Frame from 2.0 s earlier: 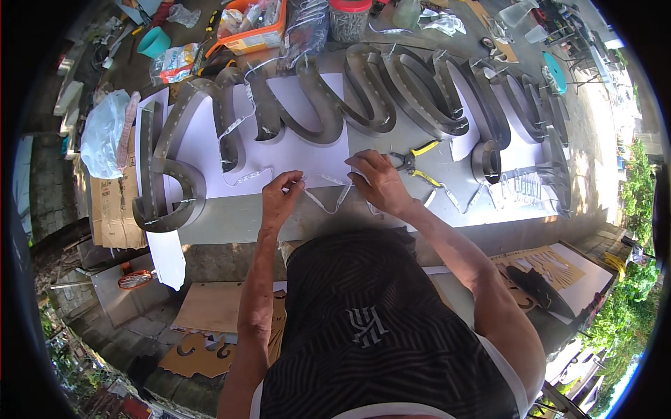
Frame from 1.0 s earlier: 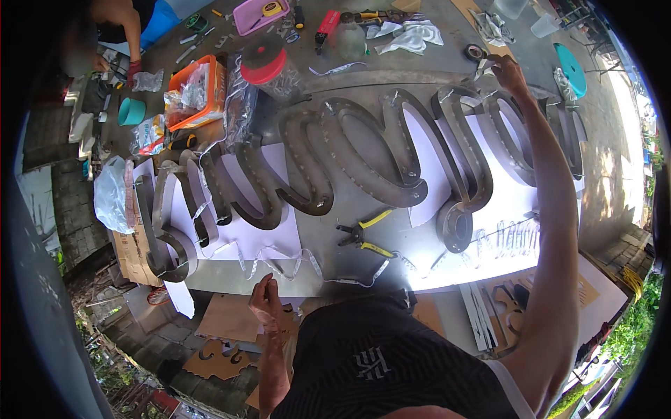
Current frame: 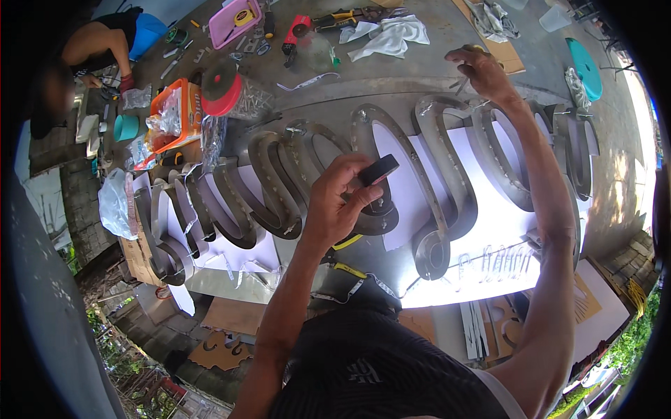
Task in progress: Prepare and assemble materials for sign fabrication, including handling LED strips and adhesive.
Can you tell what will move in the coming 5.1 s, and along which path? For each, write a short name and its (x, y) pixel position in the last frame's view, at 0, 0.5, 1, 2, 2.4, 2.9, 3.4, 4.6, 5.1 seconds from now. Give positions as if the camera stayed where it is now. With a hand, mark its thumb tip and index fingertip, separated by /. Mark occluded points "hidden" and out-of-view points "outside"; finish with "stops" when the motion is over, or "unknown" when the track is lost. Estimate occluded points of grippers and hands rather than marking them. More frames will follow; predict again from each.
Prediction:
black electrical tape roll: (379, 170) (273, 249) (249, 281) (229, 332) (245, 330) (249, 324) (254, 328) (270, 319) (275, 330)
white-handled scissors: (462, 83) (475, 63) (365, 253) (341, 258) stops
left hand: (374, 186)/(369, 163) (269, 254)/(281, 230) (254, 286)/(256, 264) (255, 331)/(219, 305) (269, 323)/(236, 309) (274, 319)/(241, 302) (277, 321)/(246, 304) (291, 319)/(276, 307) (286, 327)/(288, 320)
right hand: (462, 75)/(447, 60) (491, 66)/(486, 51) (379, 249)/(374, 234) (257, 329)/(252, 317) (273, 322)/(272, 314) (281, 315)/(279, 311) (285, 315)/(278, 316) (294, 305)/(291, 303) (284, 320)/(285, 316)

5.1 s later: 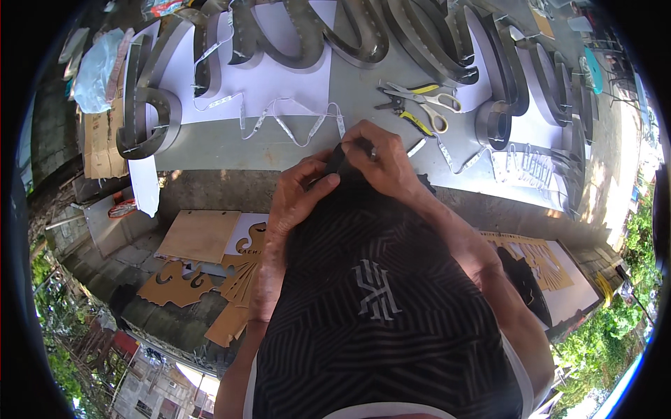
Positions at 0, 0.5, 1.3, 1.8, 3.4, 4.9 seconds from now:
black electrical tape roll: (335, 160) (344, 166) (355, 159) (342, 154) (349, 153) hidden
white-handled scissors: (425, 102) (425, 102) (425, 102) (433, 111) (403, 158) (433, 110)
left hand: (336, 175)/(336, 170) (349, 180)/(343, 166) (362, 180)/(372, 145) (352, 177)/(357, 107) (360, 173)/(364, 93) (350, 142)/(339, 101)
right hand: (349, 151)/(351, 145) (367, 144)/(366, 142) (396, 122)/(393, 122) (449, 130)/(446, 115) (423, 178)/(414, 165) (367, 128)/(361, 119)

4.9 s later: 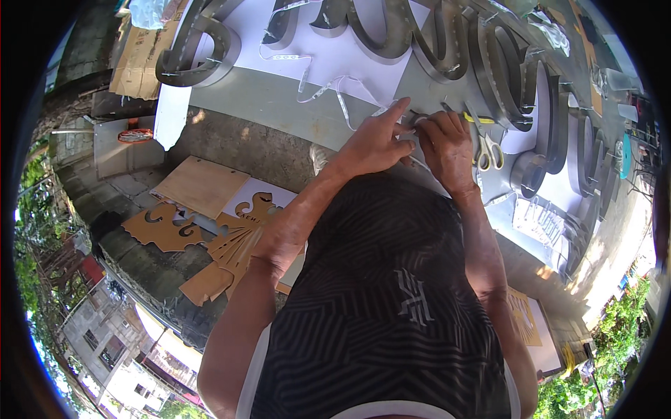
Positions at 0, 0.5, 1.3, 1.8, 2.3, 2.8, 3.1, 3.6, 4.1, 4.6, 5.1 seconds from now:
white LED module string: (341, 94) (343, 95) (349, 103) (354, 113) (358, 120) (361, 124) (361, 123) (359, 123) (358, 122) (357, 118) (362, 115)
cut piece of black tape: (412, 120) (371, 106) (360, 96) (364, 104) (367, 113) (369, 116) (369, 114) (368, 115) (367, 112) (363, 116) (367, 112)
left hand: (407, 141)/(408, 100) (333, 72)/(332, 80) (353, 100)/(354, 102) (355, 101)/(357, 101) (358, 109)/(356, 107) (361, 114)/(359, 111) (361, 114)/(360, 111) (361, 115)/(359, 113) (359, 113)/(358, 113) (356, 116)/(357, 110) (360, 113)/(362, 106)
right hand: (425, 134)/(424, 124) (379, 108)/(378, 102) (365, 102)/(364, 95) (373, 126)/(366, 117) (373, 113)/(371, 117) (377, 113)/(372, 114) (376, 114)/(371, 112) (375, 114)/(371, 111) (375, 115)/(370, 110) (375, 105)/(369, 95) (376, 110)/(372, 105)

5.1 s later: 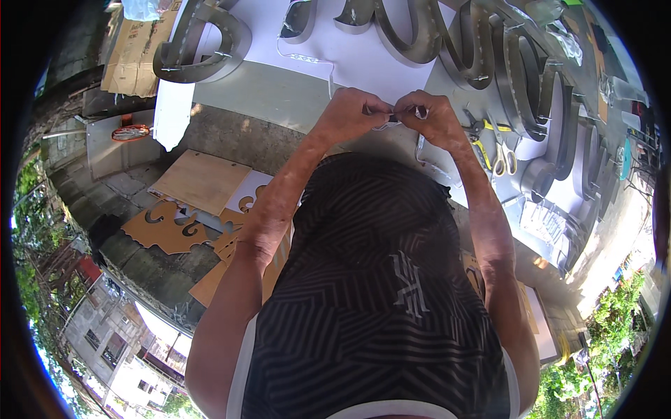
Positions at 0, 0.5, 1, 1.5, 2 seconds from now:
white LED module string: (388, 120) (391, 121) (398, 128) (393, 134) (393, 136)
cut piece of black tape: (393, 117) (395, 121) (399, 125) stops
left hand: (385, 118)/(387, 110) (386, 120)/(390, 113) (389, 129)/(391, 124) (394, 129)/(398, 126) (392, 122)/(398, 121)
right hand: (402, 116)/(398, 111) (402, 112)/(399, 114) (404, 132)/(402, 127) (415, 127)/(408, 118) (415, 129)/(406, 116)

